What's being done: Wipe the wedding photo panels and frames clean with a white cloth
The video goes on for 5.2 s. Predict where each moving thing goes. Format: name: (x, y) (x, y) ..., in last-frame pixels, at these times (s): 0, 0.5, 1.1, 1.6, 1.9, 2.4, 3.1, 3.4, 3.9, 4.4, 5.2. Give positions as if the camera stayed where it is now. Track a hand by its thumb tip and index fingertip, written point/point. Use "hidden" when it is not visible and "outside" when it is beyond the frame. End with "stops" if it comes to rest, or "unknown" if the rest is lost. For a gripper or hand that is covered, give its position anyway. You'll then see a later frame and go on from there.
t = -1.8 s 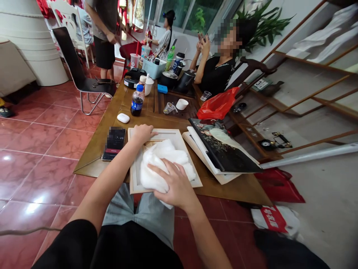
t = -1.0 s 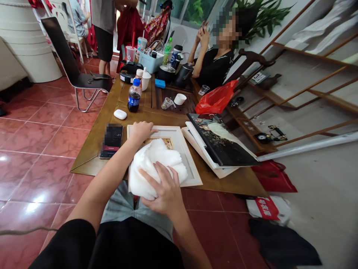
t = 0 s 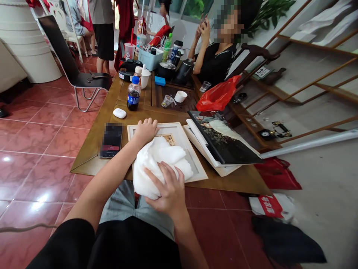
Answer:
white cloth: (159, 164) (189, 161) (160, 165) (189, 162) (185, 161) (162, 164) (183, 163) (158, 165) (192, 160) (162, 164) (169, 161)
left hand: (159, 128)/(154, 124) (164, 132)/(154, 125) stops
right hand: (144, 192)/(144, 170) (173, 181)/(176, 163) (146, 192)/(147, 171) (170, 180)/(178, 161) (165, 179)/(168, 159) (143, 189)/(143, 167) (166, 181)/(168, 165) (140, 193)/(141, 171) (173, 179)/(177, 162) (144, 188)/(147, 167) (150, 184)/(153, 164)

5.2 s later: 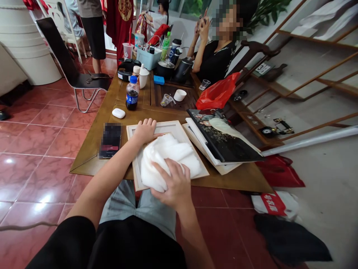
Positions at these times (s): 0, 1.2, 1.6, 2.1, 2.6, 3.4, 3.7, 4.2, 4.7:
white cloth: (168, 161) (161, 162) (187, 158) (160, 162) (183, 157) (185, 156) (160, 162) (185, 156) (164, 160)
right hand: (149, 184)/(152, 163) (143, 184)/(146, 162) (171, 173)/(177, 157) (143, 185)/(145, 163) (165, 174)/(171, 157) (169, 173)/(173, 156) (146, 186)/(148, 163) (170, 173)/(174, 156) (151, 183)/(153, 162)

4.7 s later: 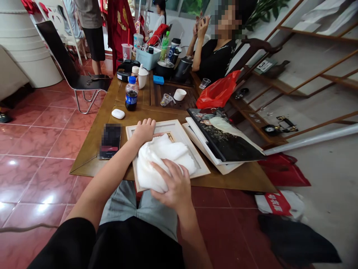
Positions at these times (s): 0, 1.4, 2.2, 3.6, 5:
white cloth: (164, 161) (164, 160) (165, 160) (182, 157) (166, 160)
right hand: (151, 184)/(152, 163) (149, 184)/(151, 162) (150, 183)/(152, 161) (168, 173)/(171, 156) (154, 181)/(155, 160)

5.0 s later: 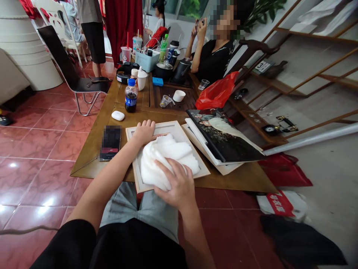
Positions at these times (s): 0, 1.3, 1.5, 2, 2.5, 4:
white cloth: (167, 161) (170, 160) (159, 163) (182, 157) (170, 159) (169, 151)
left hand: (163, 134)/(153, 126) (164, 133)/(153, 126) (163, 133)/(153, 126) (164, 133)/(153, 126) (163, 133)/(153, 126) (158, 129)/(153, 126)
right hand: (155, 182)/(156, 161) (156, 182)/(157, 162) (145, 187)/(146, 165) (167, 174)/(170, 157) (158, 179)/(159, 159) (156, 161)/(155, 148)

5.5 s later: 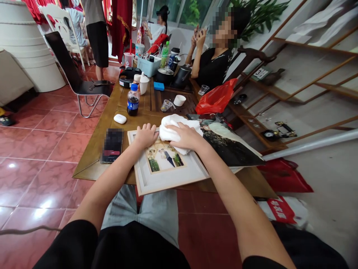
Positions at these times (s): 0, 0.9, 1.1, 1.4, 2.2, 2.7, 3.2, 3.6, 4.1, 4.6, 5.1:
white cloth: (179, 132) (198, 167) (193, 154) (182, 135) (177, 136) (163, 154) (163, 166) (164, 158) (164, 162) (165, 168) (159, 160)
right hand: (171, 142)/(166, 127) (191, 174)/(180, 159) (186, 152)/(182, 141) (168, 134)/(168, 126) (165, 143)/(161, 135) (150, 167)/(143, 154) (156, 189)/(145, 177) (148, 170)/(142, 157) (149, 176)/(142, 163) (153, 189)/(145, 176) (145, 173)/(137, 160)

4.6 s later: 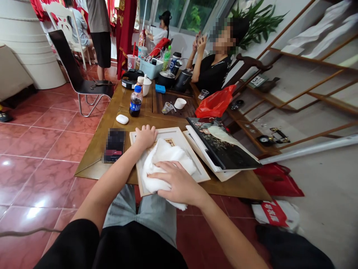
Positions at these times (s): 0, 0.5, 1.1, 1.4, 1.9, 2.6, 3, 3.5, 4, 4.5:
white cloth: (167, 169) (161, 161) (164, 183) (197, 184) (205, 167) (185, 132) (199, 158) (193, 153) (179, 135) (180, 137)
right hand: (155, 189)/(146, 176) (147, 173)/(140, 160) (145, 219)/(142, 195) (176, 197)/(173, 183) (195, 169)/(195, 157) (175, 122)/(175, 123) (187, 146)/(187, 148) (185, 141)/(185, 138) (165, 136)/(165, 128) (164, 140)/(164, 131)

